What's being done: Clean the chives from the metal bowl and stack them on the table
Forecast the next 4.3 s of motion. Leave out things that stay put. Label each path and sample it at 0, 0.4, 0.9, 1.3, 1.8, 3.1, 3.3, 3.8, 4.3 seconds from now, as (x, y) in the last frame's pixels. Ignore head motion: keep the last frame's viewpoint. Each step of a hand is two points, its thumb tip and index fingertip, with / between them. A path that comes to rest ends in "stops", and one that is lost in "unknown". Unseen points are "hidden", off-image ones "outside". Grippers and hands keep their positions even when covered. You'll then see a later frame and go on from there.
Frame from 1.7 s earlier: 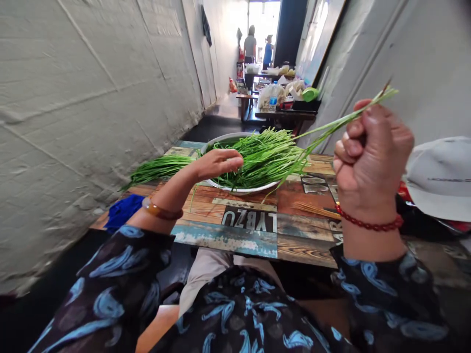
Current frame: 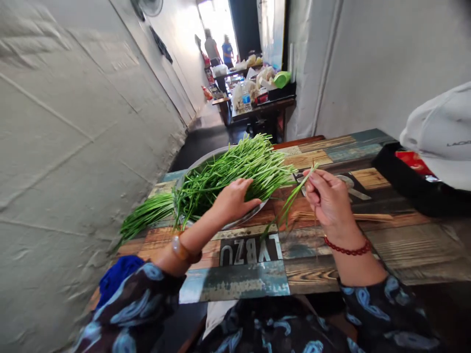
large handful of chives: hidden (234, 191) (234, 171) (235, 173) (235, 187) (195, 118) (226, 201) (220, 210) (220, 210)
left hand: (256, 197)/(251, 180) (269, 194)/(263, 184) (251, 169)/(245, 163) (257, 177)/(248, 172) (267, 191)/(264, 189) (215, 120)/(214, 115) (253, 197)/(252, 178) (259, 198)/(260, 183) (254, 176)/(257, 167)
right hand: (307, 174)/(304, 175) (311, 176)/(305, 180) (317, 174)/(309, 177) (312, 176)/(307, 178) (311, 177)/(304, 178) (304, 182)/(302, 182) stops

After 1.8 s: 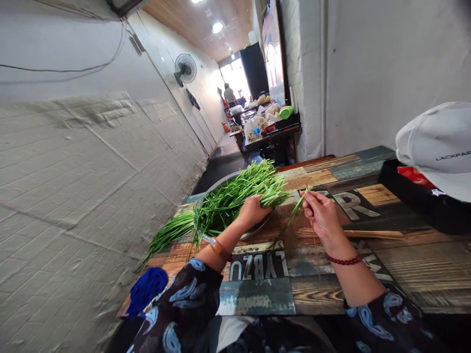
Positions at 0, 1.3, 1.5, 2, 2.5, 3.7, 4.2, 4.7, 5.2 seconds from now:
small bunch of chives on a bamboo skewer: (296, 209) (294, 212) (293, 212) (294, 209) (293, 211) (257, 257) (271, 251) (272, 249) (279, 268)
large handful of chives: (243, 204) (212, 155) (236, 216) (228, 224) stops
left hand: (271, 208)/(268, 206) (226, 155)/(225, 151) (259, 213)/(259, 197) (262, 213)/(263, 201) (261, 195)/(264, 187) (257, 266)/(262, 259) (272, 250)/(272, 262) (275, 248)/(278, 256) (280, 266)/(279, 275)
right hand: (303, 194)/(301, 195) (299, 198)/(300, 199) (299, 197)/(299, 198) (298, 196)/(298, 198) (298, 197)/(298, 198) (265, 270)/(265, 264) (275, 263)/(272, 263) (279, 260)/(276, 259) (280, 282)/(288, 280)

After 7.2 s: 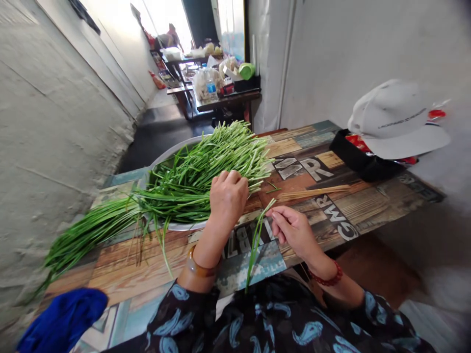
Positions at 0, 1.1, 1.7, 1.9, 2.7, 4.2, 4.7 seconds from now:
small bunch of chives on a bamboo skewer: (259, 226) (250, 223) (242, 216) (240, 210) (239, 210) stops
single chive stalk: hidden (224, 192) (218, 183) (219, 182) (225, 181) (231, 185) (231, 184)
left hand: (247, 182)/(246, 188) (240, 185)/(241, 188) (229, 184)/(224, 170) (232, 184)/(227, 175) (235, 185)/(235, 188) (242, 192)/(239, 199) (242, 190)/(240, 197)
right hand: (271, 212)/(266, 216) (261, 208)/(256, 211) (251, 196)/(247, 200) (247, 191)/(244, 196) (248, 200)/(238, 201) (246, 198)/(241, 205) (246, 198)/(242, 204)

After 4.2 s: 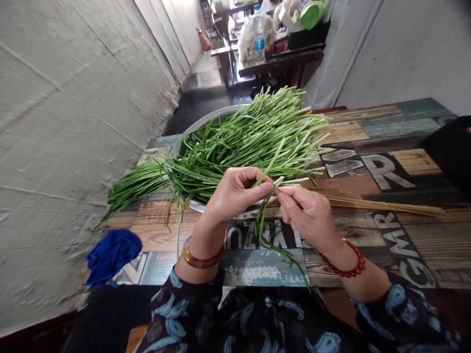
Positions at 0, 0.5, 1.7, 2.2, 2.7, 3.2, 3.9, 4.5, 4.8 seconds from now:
small bunch of chives on a bamboo skewer: (263, 208) (263, 204) (273, 202) (278, 200) (281, 197) (293, 194) (286, 190) (279, 200) (281, 200)
left hand: (276, 187)/(269, 194) (277, 184)/(272, 192) (273, 171)/(271, 178) (276, 164)/(277, 167) (282, 165)/(285, 167) (296, 179)/(288, 179) (300, 186)/(287, 184) (282, 182)/(293, 181) (288, 180)/(291, 177)
right hand: (279, 195)/(271, 201) (279, 195)/(271, 200) (287, 187)/(275, 187) (294, 186)/(281, 184) (296, 186)/(282, 183) (303, 179)/(291, 178) (304, 177)/(294, 182) (296, 185)/(288, 189) (295, 185)/(283, 183)

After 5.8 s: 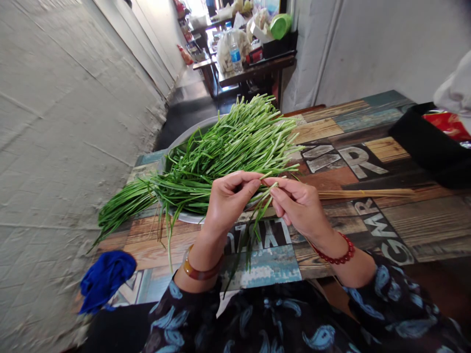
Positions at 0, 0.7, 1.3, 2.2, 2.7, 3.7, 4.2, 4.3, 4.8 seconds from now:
small bunch of chives on a bamboo skewer: (261, 202) (262, 201) (262, 199) (256, 191) (259, 200) (262, 202) (267, 206) (266, 208) (271, 202)
left hand: (261, 182)/(264, 178) (262, 183)/(264, 183) (268, 187)/(266, 195) (273, 185)/(264, 190) (278, 196)/(259, 214) (283, 191)/(264, 213) (283, 202)/(273, 217) (274, 194)/(273, 199) (268, 181)/(270, 185)
right hand: (269, 189)/(258, 184) (269, 188)/(261, 188) (268, 184)/(268, 169) (270, 194)/(268, 201) (277, 203)/(265, 171) (273, 204)/(267, 211) (281, 208)/(277, 220) (283, 207)/(277, 217) (288, 202)/(277, 209)

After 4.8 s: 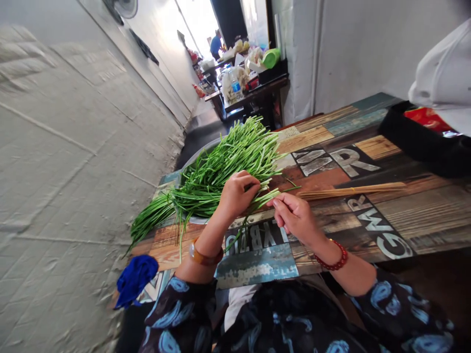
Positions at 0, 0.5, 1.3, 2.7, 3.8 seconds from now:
small bunch of chives on a bamboo skewer: (261, 201) (257, 196) (252, 191) stops
left hand: (259, 185)/(261, 188) (261, 181)/(262, 186) (254, 175)/(258, 182) (253, 177)/(259, 183) (261, 181)/(260, 189)
right hand: (272, 200)/(267, 208) (271, 195)/(265, 203) (262, 188)/(260, 198) (263, 191)/(265, 203) (265, 190)/(266, 200)

